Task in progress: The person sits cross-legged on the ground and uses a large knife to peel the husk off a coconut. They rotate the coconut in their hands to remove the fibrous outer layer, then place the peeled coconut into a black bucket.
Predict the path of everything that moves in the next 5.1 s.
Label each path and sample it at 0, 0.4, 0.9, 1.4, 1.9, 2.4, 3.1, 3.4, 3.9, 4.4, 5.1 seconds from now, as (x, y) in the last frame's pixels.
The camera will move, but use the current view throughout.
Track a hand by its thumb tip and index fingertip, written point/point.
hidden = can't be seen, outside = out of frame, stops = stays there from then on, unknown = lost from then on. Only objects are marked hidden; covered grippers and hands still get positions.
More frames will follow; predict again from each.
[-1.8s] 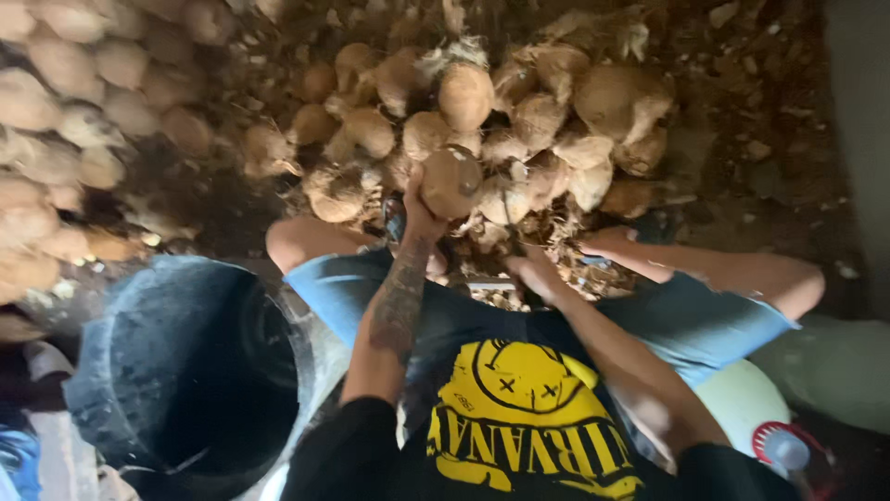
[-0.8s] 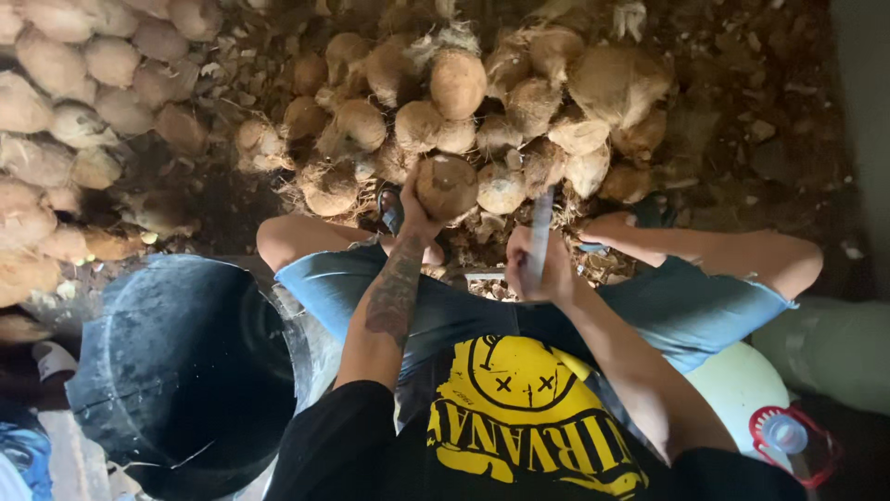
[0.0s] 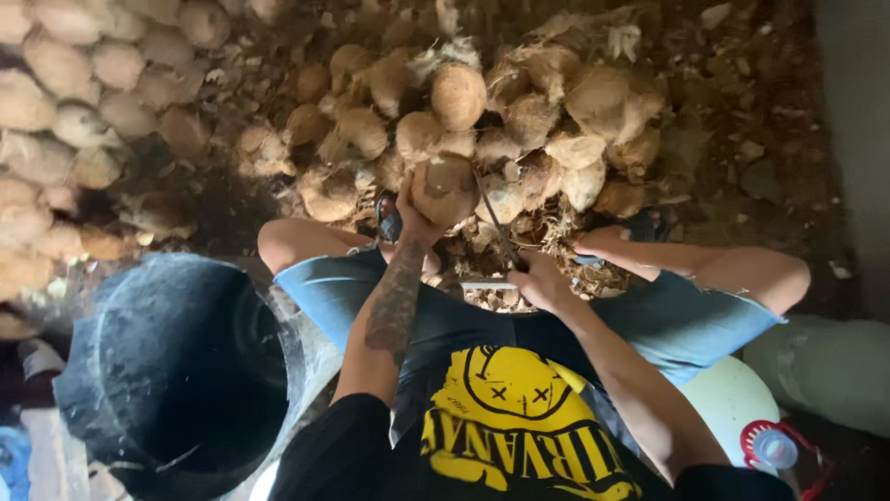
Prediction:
large curved knife: (496, 223) (511, 264) (557, 251) (565, 235) (540, 239) (506, 217) (574, 275) (494, 225) (504, 226) (495, 226) (490, 228)
left hand: (411, 172)/(441, 170) (409, 169)/(435, 171) (414, 165)/(438, 168) (414, 169)/(440, 169) (425, 168)/(445, 168) (420, 169)/(444, 171) (428, 178)/(447, 181) stops
right hand: (513, 285)/(517, 292) (506, 274)/(506, 287) (515, 259)/(515, 269) (505, 275)/(510, 278) (510, 270)/(516, 290) (505, 281)/(516, 292) (515, 270)/(517, 284) (505, 290)/(506, 296) (511, 279)/(518, 298) (505, 281)/(508, 287) (507, 289)/(508, 289)

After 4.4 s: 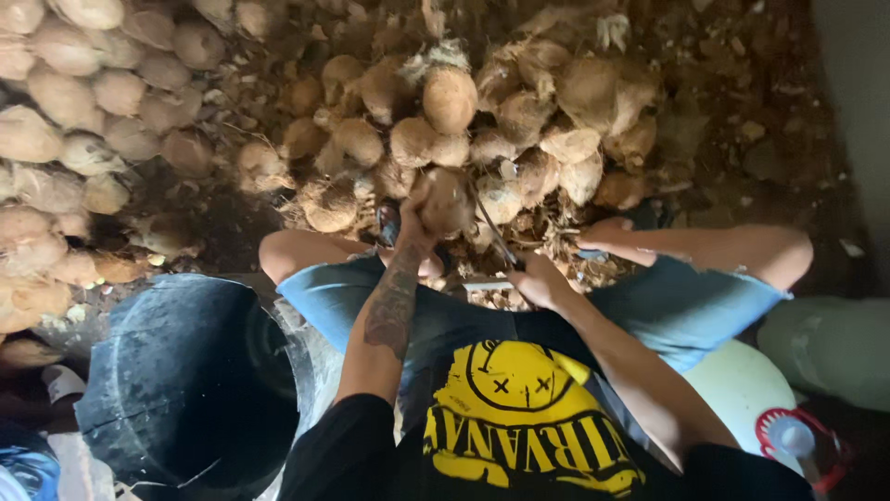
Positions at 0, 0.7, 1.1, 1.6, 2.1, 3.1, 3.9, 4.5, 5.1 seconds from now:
large curved knife: (494, 230) (489, 232) (501, 243) (506, 223) (489, 237) (536, 261) (493, 232) (534, 237) (487, 221)
left hand: (422, 183)/(442, 184) (422, 190)/(435, 188) (417, 183)/(430, 185) (425, 188)/(437, 182) (410, 185)/(427, 189) (418, 179)/(438, 178) (422, 178)/(440, 176) (410, 178)/(434, 174) (408, 174)/(436, 166)
right hand: (506, 284)/(510, 290) (509, 291)/(509, 292) (503, 325)/(516, 336) (530, 286)/(536, 290) (494, 285)/(494, 285) (528, 267)/(515, 272) (491, 328)/(501, 335) (500, 280)/(504, 286) (486, 297)/(495, 307)

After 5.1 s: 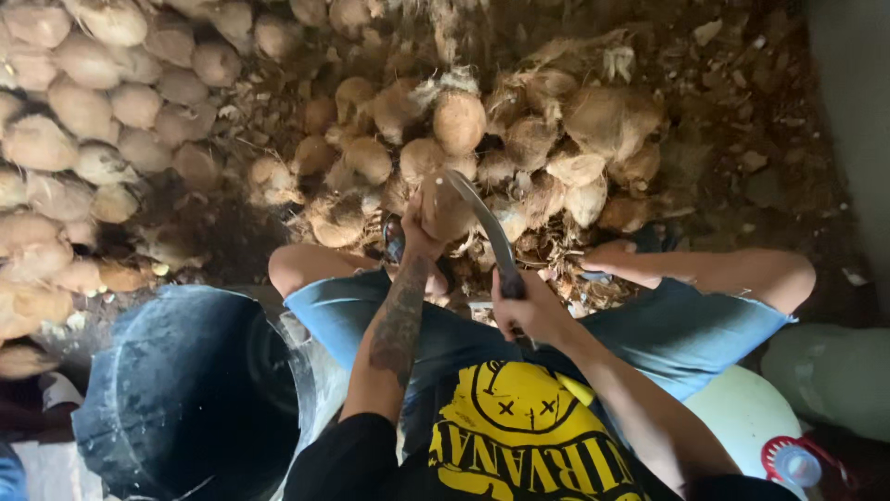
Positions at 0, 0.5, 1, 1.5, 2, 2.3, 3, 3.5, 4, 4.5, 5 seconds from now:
large curved knife: (494, 234) (491, 242) (493, 244) (514, 237) (492, 247) (495, 250) (481, 236) (480, 238) (506, 229) stops
left hand: (415, 185)/(442, 178) (417, 189)/(445, 185) (426, 200)/(437, 199) (425, 187)/(440, 185) (421, 189)/(443, 188) (418, 191)/(439, 189) (424, 185)/(438, 183) (419, 189)/(433, 190) (429, 191)/(440, 197) (421, 189)/(437, 191) (424, 197)/(442, 195)
right hand: (490, 310)/(499, 320) (513, 297)/(519, 302) (508, 306)/(505, 297) (503, 316)/(511, 328) (510, 307)/(514, 310) (505, 297)/(512, 297) (490, 300)/(495, 296) (486, 292)/(485, 265) (491, 309)/(500, 325) (513, 287)/(521, 297) (520, 290)/(520, 301)

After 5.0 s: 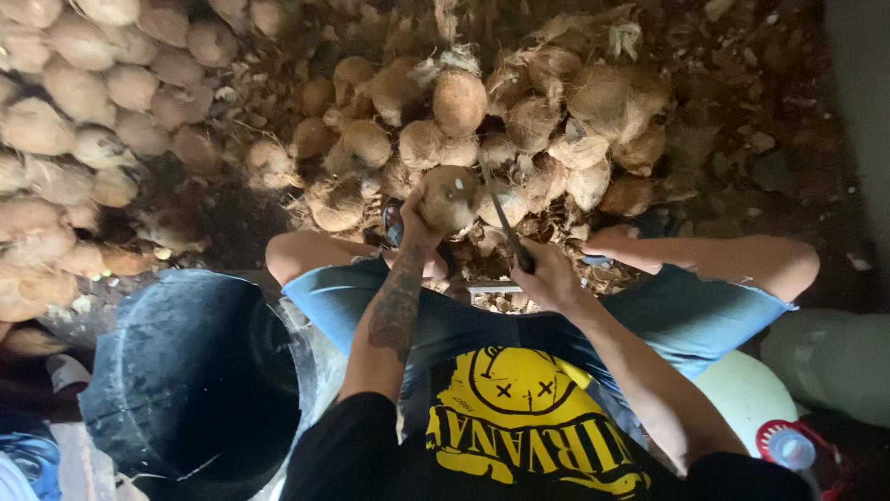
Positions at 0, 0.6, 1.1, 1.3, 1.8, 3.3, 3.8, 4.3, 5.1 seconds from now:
large curved knife: (501, 212) (518, 203) (482, 236) (489, 250) (494, 244) (493, 237) (527, 209) (494, 210) (583, 267)
right hand: (519, 277)/(519, 288) (516, 267)/(525, 282) (503, 294)/(508, 282) (488, 298)/(496, 314) (510, 293)/(520, 290) (508, 282)/(513, 274) (513, 284)/(519, 290) (511, 283)/(514, 286) (509, 277)/(515, 274)

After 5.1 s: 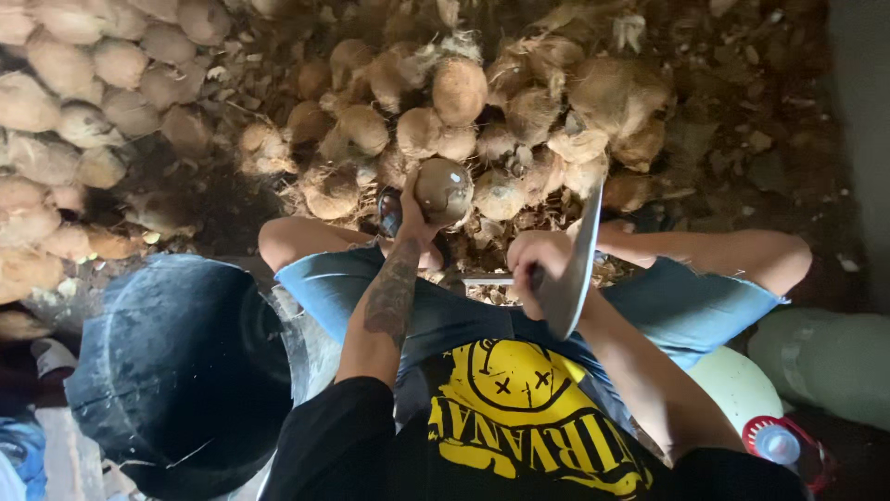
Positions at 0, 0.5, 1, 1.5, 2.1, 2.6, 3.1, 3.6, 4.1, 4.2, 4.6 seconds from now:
large curved knife: (580, 262) (499, 220) (506, 220) (489, 224) (493, 236) (496, 247) (513, 251) (515, 230) (497, 206) (546, 273) (494, 204)
left hand: (415, 163)/(433, 179) (412, 160)/(433, 159) (417, 172)/(436, 178) (415, 171)/(428, 164) (417, 168)/(437, 166) (420, 166)/(436, 172) (417, 168)/(433, 170) (412, 171)/(427, 170) (419, 169)/(438, 174) (415, 171)/(439, 180) (410, 171)/(437, 170)
right hand: (506, 270)/(512, 267) (491, 294)/(502, 303) (510, 265)/(515, 276) (493, 279)/(496, 273) (504, 274)/(501, 267) (491, 265)/(505, 271) (498, 268)/(501, 266) (493, 288)/(496, 286) (507, 277)/(509, 274) (496, 274)/(497, 281) (509, 270)/(515, 252)

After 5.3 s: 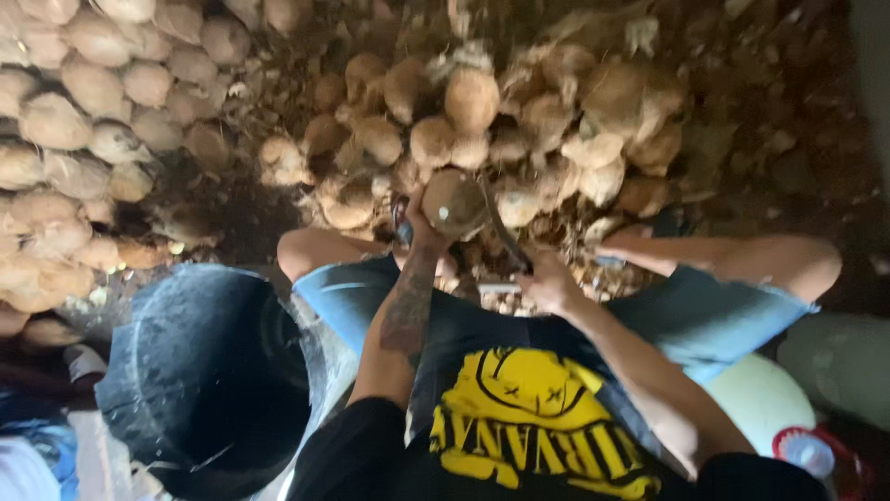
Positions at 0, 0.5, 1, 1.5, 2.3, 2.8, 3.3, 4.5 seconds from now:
round brown coconut: (455, 202) (447, 190) (450, 190) (448, 193) (454, 193) (441, 187) (454, 193) (464, 196)
large curved knife: (499, 227) (504, 243) (509, 256) (564, 258) (494, 220) (523, 227) (513, 245) (529, 238)
left hand: (424, 180)/(446, 175) (414, 177)/(434, 169) (427, 173)/(440, 171) (420, 178)/(433, 170) (429, 182)/(445, 173) (401, 184)/(422, 170) (417, 176)/(444, 170) (436, 169)/(456, 177)
right hand: (513, 283)/(515, 276) (506, 282)/(503, 280) (489, 279)/(495, 266) (502, 271)/(507, 267) (501, 284)/(504, 289) (509, 275)/(517, 279) (509, 285)/(516, 294) (521, 277)/(518, 275)

